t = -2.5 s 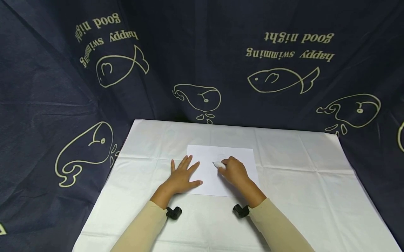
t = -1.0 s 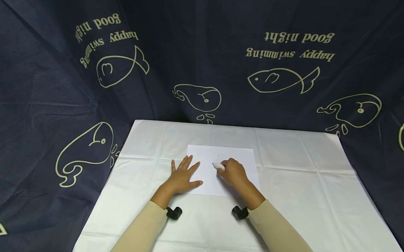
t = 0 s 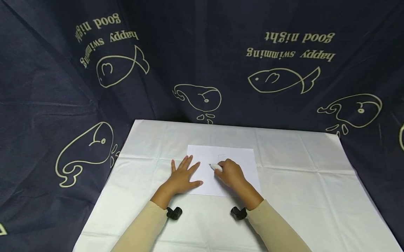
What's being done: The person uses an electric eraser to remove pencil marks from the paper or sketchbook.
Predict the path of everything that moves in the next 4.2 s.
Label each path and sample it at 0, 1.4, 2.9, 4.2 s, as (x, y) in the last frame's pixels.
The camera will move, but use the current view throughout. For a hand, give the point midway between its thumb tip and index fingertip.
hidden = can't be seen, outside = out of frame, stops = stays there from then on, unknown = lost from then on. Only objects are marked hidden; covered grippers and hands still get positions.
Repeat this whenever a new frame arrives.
white electric eraser: (217, 167) (219, 165) (228, 164) (224, 164)
right hand: (221, 169) (223, 168) (232, 166) (228, 167)

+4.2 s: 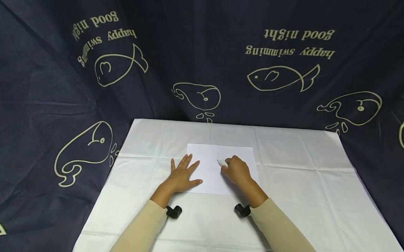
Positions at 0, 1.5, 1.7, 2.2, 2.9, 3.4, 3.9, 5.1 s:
white electric eraser: (223, 163) (228, 164) (233, 162) (234, 161) (234, 162) (232, 164) (227, 167) (223, 166)
right hand: (228, 166) (234, 166) (238, 164) (239, 164) (240, 165) (237, 167) (232, 169) (227, 168)

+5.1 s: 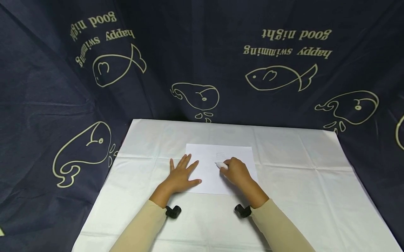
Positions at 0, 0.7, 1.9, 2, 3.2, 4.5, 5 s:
white electric eraser: (222, 165) (223, 160) (225, 160) (223, 161) (228, 160) stops
right hand: (226, 168) (227, 162) (229, 162) (228, 162) (233, 161) stops

